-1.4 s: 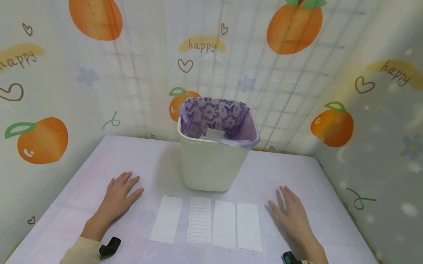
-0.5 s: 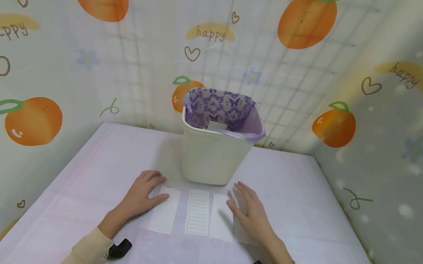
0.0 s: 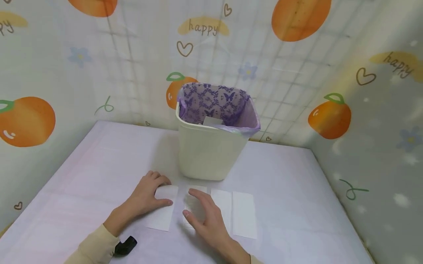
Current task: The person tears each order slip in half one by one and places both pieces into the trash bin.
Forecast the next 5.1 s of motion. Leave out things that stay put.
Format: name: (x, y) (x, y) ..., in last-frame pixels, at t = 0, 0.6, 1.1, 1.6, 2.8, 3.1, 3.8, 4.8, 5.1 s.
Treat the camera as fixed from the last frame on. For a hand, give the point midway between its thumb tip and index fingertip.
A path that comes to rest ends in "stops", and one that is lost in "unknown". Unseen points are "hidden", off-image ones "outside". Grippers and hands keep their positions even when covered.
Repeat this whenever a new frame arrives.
plain white order slip: (161, 208) (167, 205) (173, 204) (185, 202) (189, 204) (188, 204) (199, 182) (208, 159) (214, 147)
left hand: (186, 190) (182, 185) (185, 182) (186, 193) (194, 191) (199, 190) (208, 169) (225, 143) (231, 132)
right hand: (202, 195) (201, 199) (201, 204) (215, 191) (212, 194) (212, 194) (224, 171) (233, 146) (239, 133)

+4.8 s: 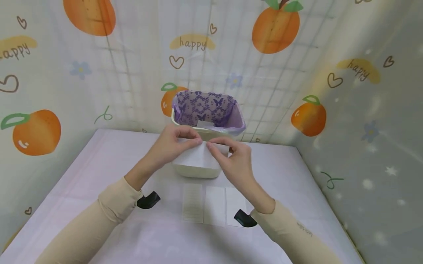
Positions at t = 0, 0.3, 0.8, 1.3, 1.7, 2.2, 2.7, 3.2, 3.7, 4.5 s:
plain white order slip: (201, 155) (205, 144) (210, 123) (213, 100) (212, 90) (211, 84) (211, 85) (210, 95) (210, 94) (217, 83)
left hand: (215, 141) (219, 131) (225, 111) (226, 88) (226, 79) (225, 73) (226, 77) (224, 86) (225, 85) (223, 91)
right hand: (222, 143) (226, 132) (230, 110) (233, 87) (232, 80) (232, 73) (230, 74) (228, 86) (229, 86) (236, 69)

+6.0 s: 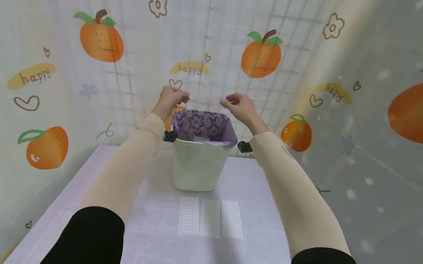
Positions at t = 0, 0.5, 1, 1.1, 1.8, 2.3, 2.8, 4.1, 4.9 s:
left hand: (203, 98) (189, 105) (182, 116) (180, 120) (172, 138) (168, 150) (167, 169) (163, 173) (161, 172)
right hand: (236, 102) (252, 110) (258, 125) (259, 126) (262, 143) (257, 156) (251, 169) (254, 177) (256, 179)

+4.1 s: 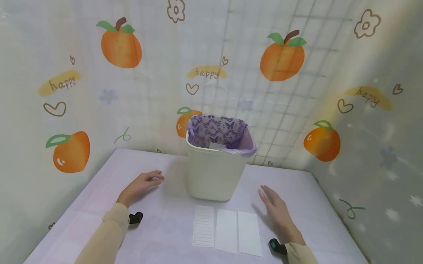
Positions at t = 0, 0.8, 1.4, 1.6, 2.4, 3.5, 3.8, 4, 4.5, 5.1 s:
left hand: (178, 178) (175, 177) (183, 183) (186, 184) (196, 192) (204, 197) (208, 200) (212, 202) (213, 203) (212, 207)
right hand: (273, 187) (276, 189) (278, 190) (278, 189) (277, 189) (220, 218) (215, 224) stops

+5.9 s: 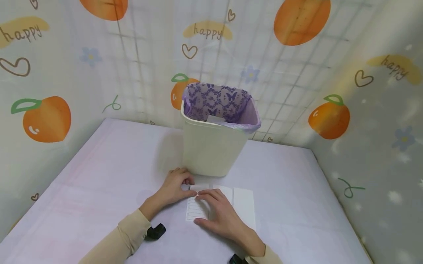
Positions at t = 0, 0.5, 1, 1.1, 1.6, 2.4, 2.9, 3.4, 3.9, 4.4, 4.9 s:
white order slip with printed lines: (196, 203) (196, 201) (197, 200) (197, 200) (203, 198) (206, 192) (210, 191) (208, 193) (206, 197) stops
left hand: (208, 187) (206, 187) (208, 184) (208, 184) (208, 182) (209, 179) (210, 174) (214, 184) (215, 185) stops
right hand: (210, 206) (210, 204) (211, 202) (211, 203) (216, 195) (227, 188) (233, 187) (229, 187) (227, 187) (226, 189) (224, 191)

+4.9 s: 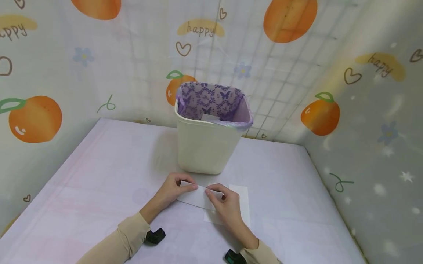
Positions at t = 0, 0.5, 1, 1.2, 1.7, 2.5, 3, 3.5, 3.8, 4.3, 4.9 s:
white order slip with printed lines: (200, 197) (199, 198) (201, 192) (202, 189) (207, 183) (213, 168) (215, 162) (215, 145) (215, 134) (217, 118) (219, 101)
left hand: (211, 184) (211, 186) (213, 180) (214, 177) (218, 172) (226, 158) (230, 150) (231, 134) (230, 121) (234, 105) (236, 87)
right hand: (220, 188) (219, 188) (220, 183) (221, 180) (226, 173) (233, 159) (235, 152) (237, 135) (236, 124) (239, 107) (241, 88)

